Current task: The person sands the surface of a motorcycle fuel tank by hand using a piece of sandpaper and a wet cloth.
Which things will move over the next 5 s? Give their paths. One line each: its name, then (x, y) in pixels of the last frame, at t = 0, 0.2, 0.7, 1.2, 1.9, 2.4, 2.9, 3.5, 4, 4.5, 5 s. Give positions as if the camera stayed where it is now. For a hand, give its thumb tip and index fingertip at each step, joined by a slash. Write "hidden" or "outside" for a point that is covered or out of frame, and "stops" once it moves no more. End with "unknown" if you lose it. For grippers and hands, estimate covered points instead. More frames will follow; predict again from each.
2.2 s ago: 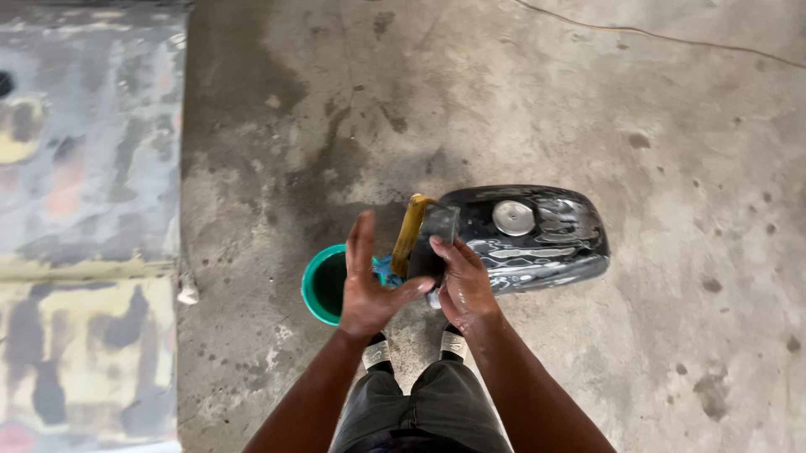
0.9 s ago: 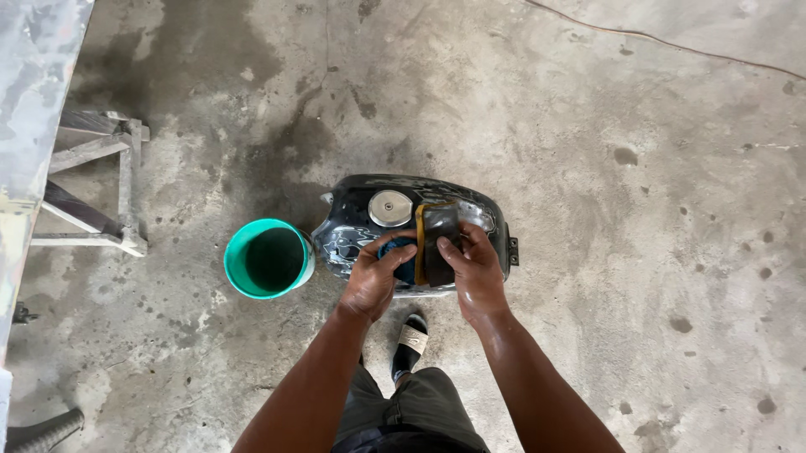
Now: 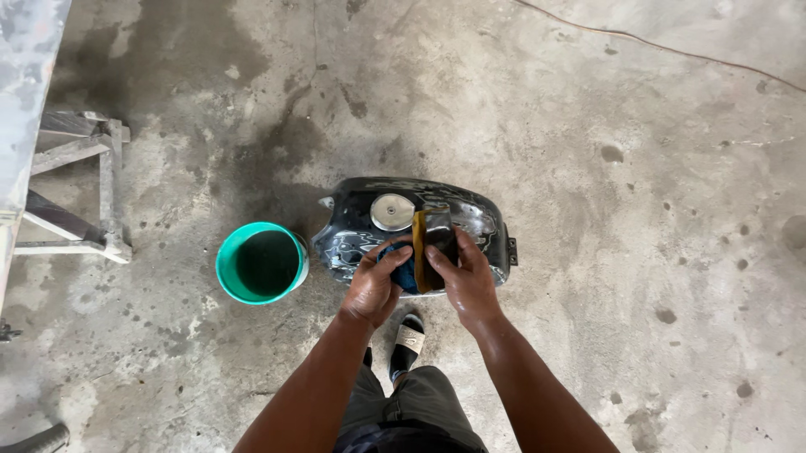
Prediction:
dark folded sandpaper: (432, 245) (423, 243) (409, 235) (404, 245) (423, 247) (436, 249) (439, 244) (432, 246) (482, 233) (482, 212) (477, 215)
blue wet cloth: (399, 266) (390, 263) (379, 256) (375, 256) (398, 263) (411, 263) (417, 267) (410, 257) (454, 237) (448, 177) (447, 200)
left hand: (406, 250)/(414, 240) (398, 248)/(405, 238) (388, 246)/(394, 233) (395, 249)/(397, 240) (410, 247)/(413, 236) (423, 249)/(425, 239) (425, 254)/(427, 247) (426, 245)/(421, 244) (472, 232)/(450, 218) (458, 187)/(454, 163) (454, 216)/(449, 201)
right hand: (429, 250)/(431, 230) (420, 246)/(424, 225) (402, 240)/(410, 228) (401, 246)/(404, 232) (433, 227)/(421, 221) (438, 241)/(439, 229) (438, 240)/(453, 233) (448, 261)/(435, 240) (487, 243)/(489, 226) (489, 227)/(480, 210) (480, 232)/(478, 217)

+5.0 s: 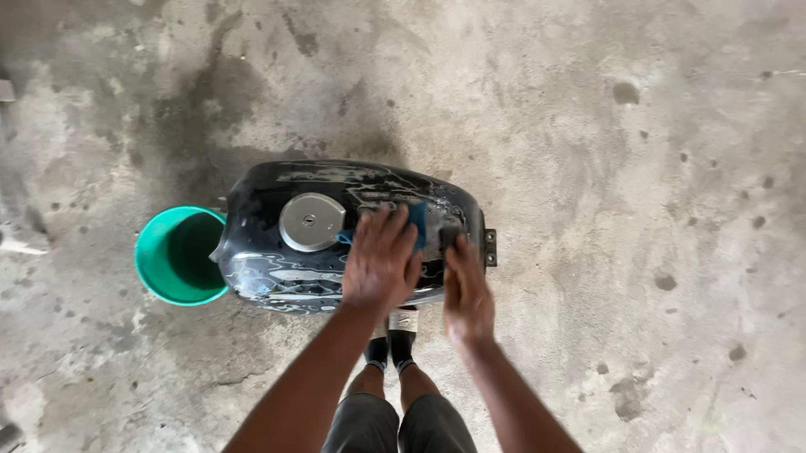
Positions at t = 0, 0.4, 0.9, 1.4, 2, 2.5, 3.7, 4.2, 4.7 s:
dark folded sandpaper: (451, 243) (460, 197) (465, 214) (465, 224) (461, 220) (459, 219) (468, 219) (463, 243) (462, 238)
blue wet cloth: (411, 223) (413, 205) (421, 196) (421, 191) (416, 192) (425, 171) (433, 191) (433, 185) (438, 184)
left hand: (419, 247)/(413, 224) (428, 227)/(413, 196) (433, 214)/(418, 186) (431, 213)/(417, 182) (434, 213)/(415, 184) (438, 193)/(425, 164) (440, 213)/(428, 181) stops
right hand: (454, 265)/(451, 247) (470, 212)/(463, 191) (472, 233)/(466, 206) (470, 252)/(462, 225) (462, 245)/(458, 217) (460, 243)/(459, 215) (468, 247)/(466, 220) (464, 268)/(459, 245) (465, 263)/(460, 241)

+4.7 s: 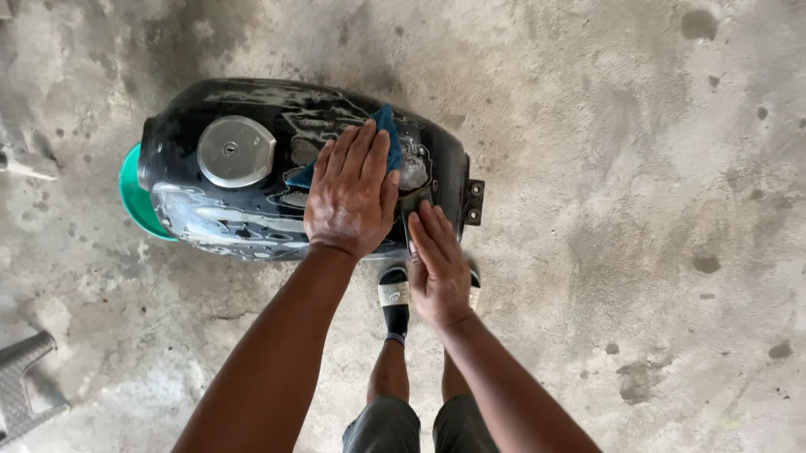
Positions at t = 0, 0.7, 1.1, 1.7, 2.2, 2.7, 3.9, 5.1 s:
dark folded sandpaper: (414, 208) (438, 149) (433, 143) (451, 173) (451, 201) (453, 201) (451, 161) (433, 225)
right hand: (417, 237)/(408, 211) (443, 170)/(444, 143) (441, 172)/(440, 153) (448, 208)/(451, 181) (450, 230)/(457, 199) (448, 226)/(459, 196) (459, 182)/(462, 164) (434, 246)/(440, 215)

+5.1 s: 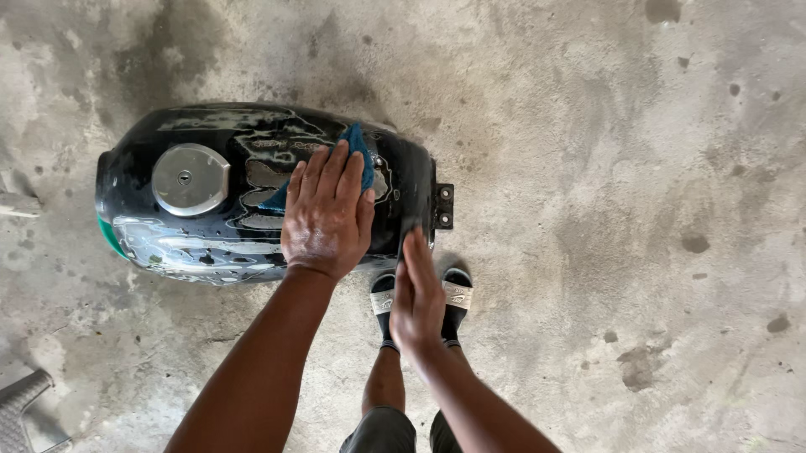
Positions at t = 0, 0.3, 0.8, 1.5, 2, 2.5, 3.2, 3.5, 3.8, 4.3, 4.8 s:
dark folded sandpaper: (411, 234) (419, 161) (414, 163) (415, 232) (438, 228) (415, 233) (441, 246) (402, 275) (397, 277) (417, 227) (438, 233)
blue wet cloth: (356, 151) (358, 156) (361, 155) (363, 152) (373, 160) (397, 169) (390, 168) (394, 163) (391, 163) (390, 161) (391, 168)
left hand: (368, 193)/(354, 156) (369, 197)/(355, 159) (369, 195)/(358, 158) (369, 193)/(358, 157) (380, 202)/(372, 165) (389, 213)/(392, 168) (383, 207)/(384, 163) stops
right hand: (413, 255)/(417, 224) (425, 183)/(423, 164) (419, 185)/(419, 158) (415, 253)/(415, 223) (438, 247)/(444, 218) (402, 273)/(410, 239) (429, 272)/(443, 245) (402, 286)/(426, 266) (401, 276)/(425, 258) (412, 258)/(423, 233) (434, 251)/(445, 230)

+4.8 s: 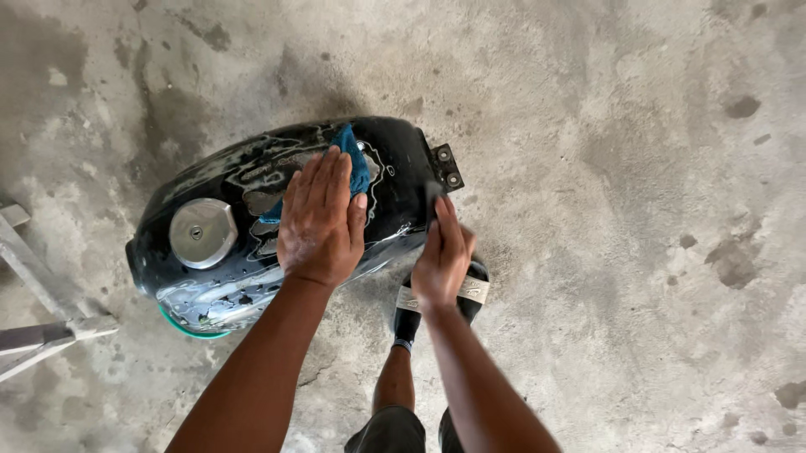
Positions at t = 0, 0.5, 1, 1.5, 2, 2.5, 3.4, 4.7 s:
dark folded sandpaper: (433, 201) (420, 179) (424, 199) (407, 217) (409, 213) (401, 211) (423, 215) (430, 200)
right hand: (436, 220)/(439, 196) (436, 203)/(428, 180) (427, 219)/(425, 199) (408, 238)/(413, 216) (401, 236)/(410, 213) (406, 232)/(407, 215) (426, 222)/(427, 205) (432, 220)/(427, 204)

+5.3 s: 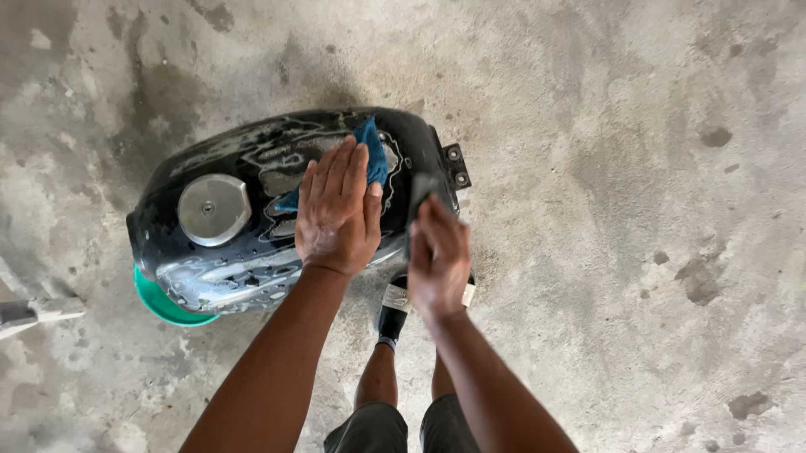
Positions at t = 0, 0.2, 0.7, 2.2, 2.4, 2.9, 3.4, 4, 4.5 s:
dark folded sandpaper: (422, 195) (405, 189) (401, 161) (425, 158) (380, 209) (383, 212) (377, 202) (431, 176) (415, 182)
blue wet cloth: (371, 147) (367, 148) (370, 144) (350, 159) stops
left hand: (375, 183)/(360, 144) (370, 182)/(354, 145) (366, 177)/(356, 139) (344, 189)/(328, 157) stops
right hand: (422, 222)/(421, 212) (412, 207)/(412, 196) (410, 181)/(405, 168) (418, 164)/(420, 157) (379, 238)/(380, 226) (382, 232)/(382, 219) (370, 220)/(374, 215) (431, 180)/(431, 171) (412, 193)/(411, 187)

